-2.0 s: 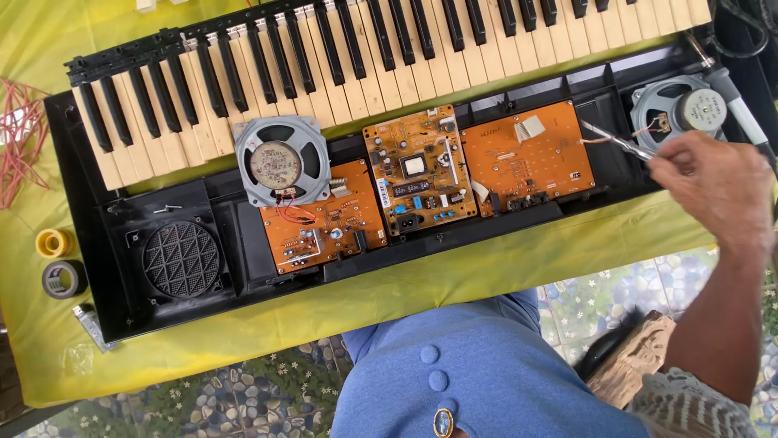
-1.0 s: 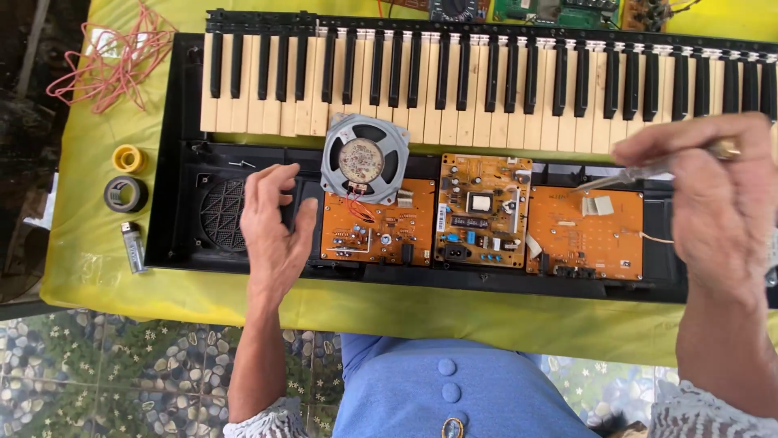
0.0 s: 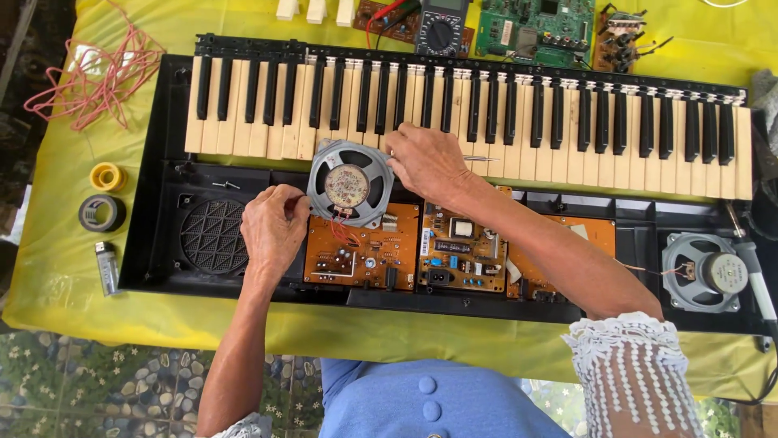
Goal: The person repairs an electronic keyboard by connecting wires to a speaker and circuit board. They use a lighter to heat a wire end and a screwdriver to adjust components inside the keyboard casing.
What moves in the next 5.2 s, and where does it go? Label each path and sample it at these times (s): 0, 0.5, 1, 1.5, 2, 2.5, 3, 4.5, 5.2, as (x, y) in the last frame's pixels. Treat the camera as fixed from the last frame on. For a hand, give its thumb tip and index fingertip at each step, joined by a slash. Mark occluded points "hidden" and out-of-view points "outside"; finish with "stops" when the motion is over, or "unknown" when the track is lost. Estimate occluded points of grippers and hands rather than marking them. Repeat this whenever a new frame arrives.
clear-handled tester screwdriver: (440, 155) (442, 152) (441, 154) (422, 152) (350, 134) (260, 143) (178, 157) (166, 176) (181, 170)
gray metal-framed speaker: (350, 183) (350, 183) (348, 184) (331, 187) (263, 189) (195, 218) (205, 227) (214, 232) (218, 234)
left hand: (305, 199)/(301, 202) (311, 205)/(304, 194) (305, 198)/(306, 192) (281, 200)/(284, 204) (212, 218)/(219, 221) (163, 262)/(170, 268) (183, 306)/(177, 277) (232, 303)/(231, 262) (157, 328)/(139, 303)
right hand: (392, 165)/(395, 154) (395, 168)/(395, 157) (390, 167)/(393, 158) (374, 158)/(374, 155) (303, 135)/(307, 139) (210, 147)/(211, 150) (195, 159)/(187, 170) (185, 183)/(175, 184) (189, 177)/(189, 177)

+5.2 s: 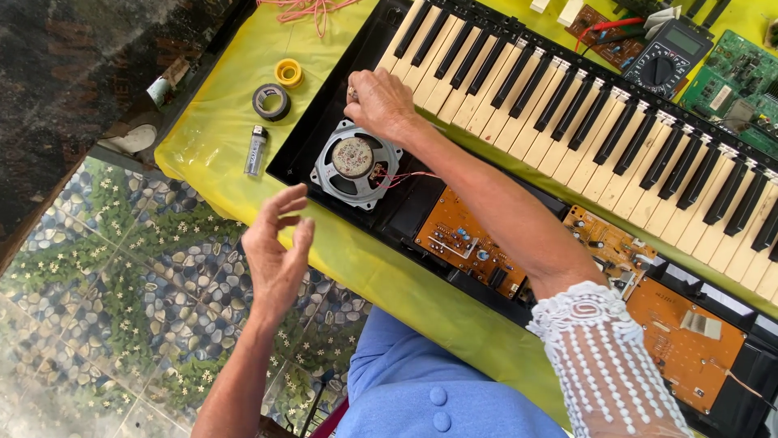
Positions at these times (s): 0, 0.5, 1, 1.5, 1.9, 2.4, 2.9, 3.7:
clear-handled tester screwdriver: (354, 94) (440, 129) (434, 142) (438, 150) (441, 151) (440, 150) (443, 155) (441, 160)
left hand: (308, 220)/(306, 192) (316, 189)/(303, 155) (311, 180)/(310, 165) (304, 174)/(304, 166) (353, 211)/(347, 200) (372, 233)/(364, 211) (393, 233)/(374, 205) (387, 233)/(372, 203)
right hand: (356, 103)/(357, 103) (399, 136)/(408, 137) (392, 144)/(400, 141) (396, 144)/(405, 143) (401, 145)/(407, 144) (401, 147)/(404, 145) stops

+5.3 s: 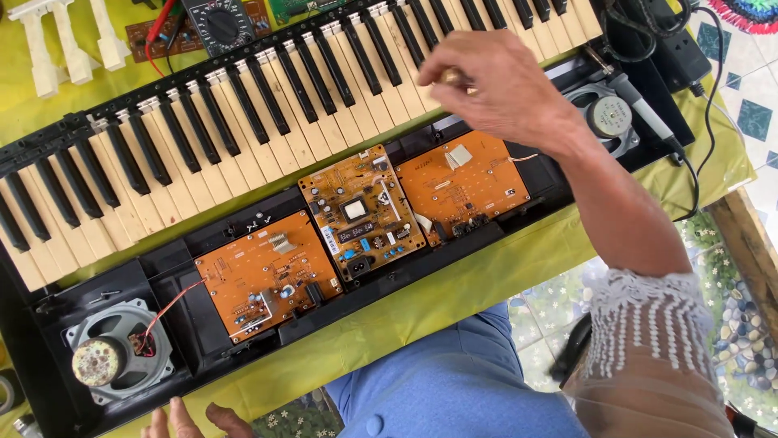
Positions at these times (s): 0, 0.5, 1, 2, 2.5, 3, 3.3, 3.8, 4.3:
clear-handled tester screwdriver: (459, 80) (401, 142) (302, 161) (182, 303) (175, 301) (163, 279) (193, 280) (170, 320) (188, 280)
left hand: (207, 409)/(188, 401) (219, 392)/(195, 384) (235, 360)/(235, 349) (182, 311)/(185, 294) (175, 288)/(180, 282) (156, 306)/(165, 302) (178, 306)/(180, 309) (168, 321)/(170, 316) (173, 319)/(176, 318)
right hand: (433, 81)/(424, 84) (365, 157)/(369, 148) (266, 194)/(277, 197) (142, 332)/(131, 339) (138, 319)/(120, 317) (142, 321)/(138, 318) (142, 329)/(142, 319) (136, 343)/(125, 344) (152, 326)/(152, 322)

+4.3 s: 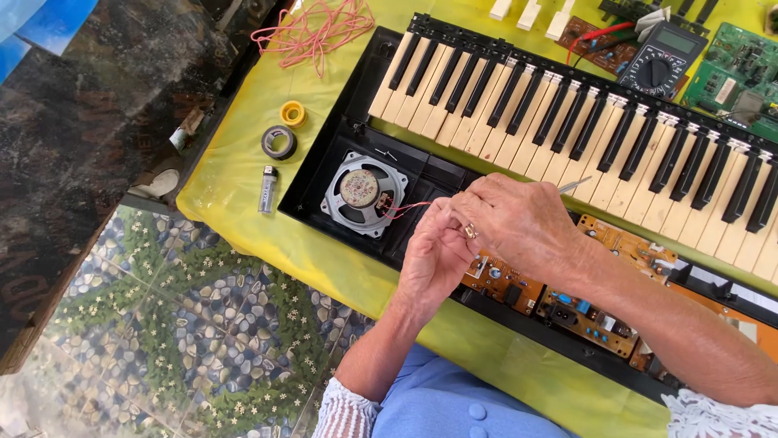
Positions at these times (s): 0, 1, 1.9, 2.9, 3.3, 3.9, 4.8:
clear-handled tester screwdriver: (523, 207) (390, 134) (383, 132) (386, 135) (386, 134) (374, 136) (386, 139)
left hand: (449, 211)/(452, 213) (470, 277)/(475, 271) (468, 277)/(475, 272) (464, 277)/(472, 272) (465, 278)/(473, 272) (467, 279)/(476, 270) (397, 243)/(402, 234)
right hand: (467, 208)/(463, 205) (347, 155)/(353, 153) (347, 154)/(352, 156) (365, 148)/(354, 156) (358, 148)/(358, 150) (353, 149)/(350, 156) (357, 144)/(356, 150)

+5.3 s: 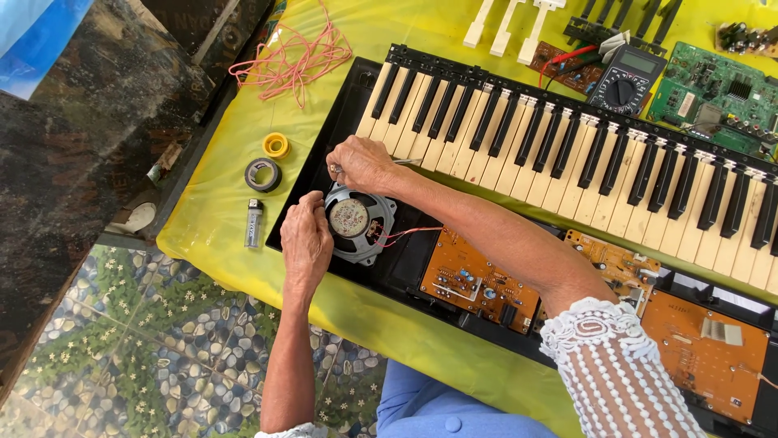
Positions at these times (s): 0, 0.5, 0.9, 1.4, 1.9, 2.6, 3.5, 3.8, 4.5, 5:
clear-handled tester screwdriver: (374, 165) (367, 162) (367, 164) (368, 163) (372, 166) (429, 188) (414, 189) (416, 192) (383, 176) (377, 173)
right hand: (341, 177)/(337, 181) (338, 180)/(339, 180) (333, 180)/(337, 176) (335, 185)/(339, 179) (334, 181)/(336, 180) (392, 195)/(400, 193) (394, 202)/(395, 202) (396, 204)/(396, 204) (369, 187)/(367, 186) (335, 181)/(341, 181)

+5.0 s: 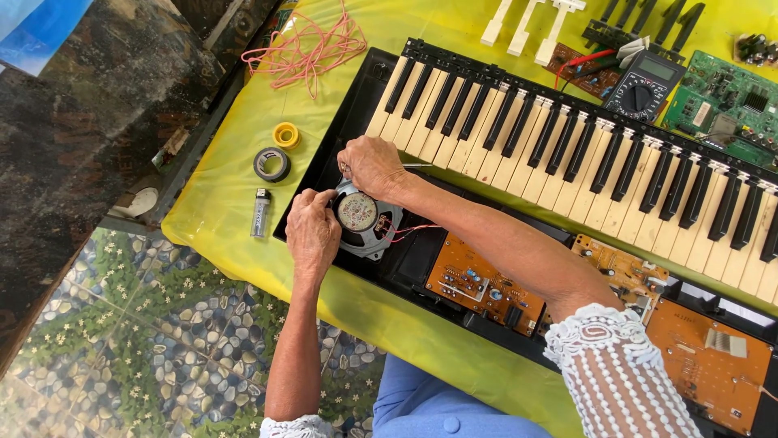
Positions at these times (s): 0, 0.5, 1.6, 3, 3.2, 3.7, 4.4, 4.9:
clear-handled tester screwdriver: (387, 168) (388, 169) (382, 165) (382, 165) (383, 166) (384, 168) (352, 149) (352, 151)
left hand: (325, 212)/(335, 197) (327, 212)/(336, 197) (326, 212)/(335, 197) (327, 211)/(335, 197) (327, 210)/(334, 197) (326, 212)/(335, 197) (327, 203)/(344, 181) (329, 205)/(344, 180)
right hand: (344, 174)/(350, 174) (345, 177)/(348, 175) (337, 177)/(344, 169) (341, 180)/(348, 167) (338, 177)/(346, 167) (336, 171)/(348, 166) (331, 157)/(339, 153) (331, 160)/(338, 154)

